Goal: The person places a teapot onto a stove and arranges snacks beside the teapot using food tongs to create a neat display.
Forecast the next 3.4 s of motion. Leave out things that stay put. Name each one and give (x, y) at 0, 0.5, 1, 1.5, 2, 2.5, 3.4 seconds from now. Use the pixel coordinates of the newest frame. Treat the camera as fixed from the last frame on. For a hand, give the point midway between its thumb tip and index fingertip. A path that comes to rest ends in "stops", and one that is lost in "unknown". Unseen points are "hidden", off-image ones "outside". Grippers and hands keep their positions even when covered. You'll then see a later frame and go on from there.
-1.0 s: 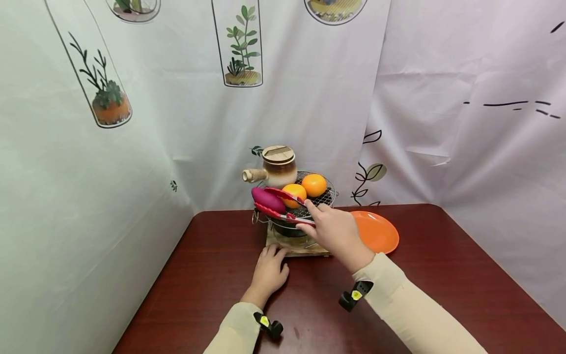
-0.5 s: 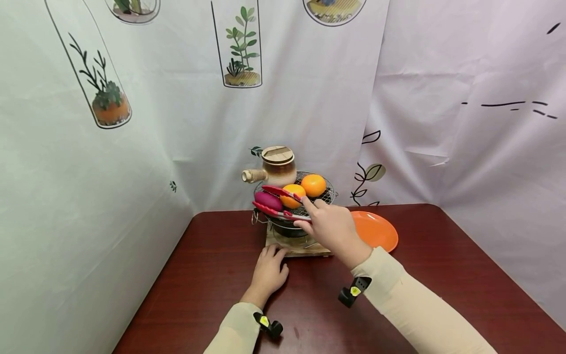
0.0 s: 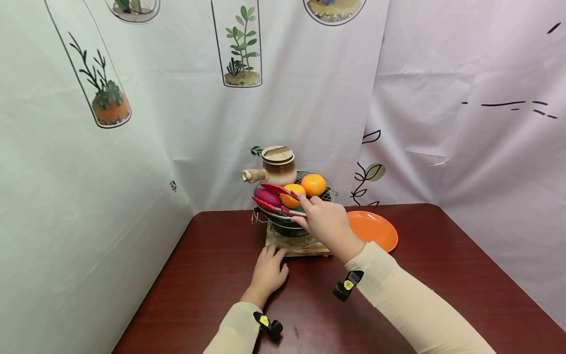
red-tipped food tongs: (287, 204) (284, 204) (330, 181) (377, 184) (408, 201) (421, 215) (428, 234)
right hand: (291, 208) (290, 209) (335, 189) (382, 191) (413, 210) (428, 229) (436, 245)

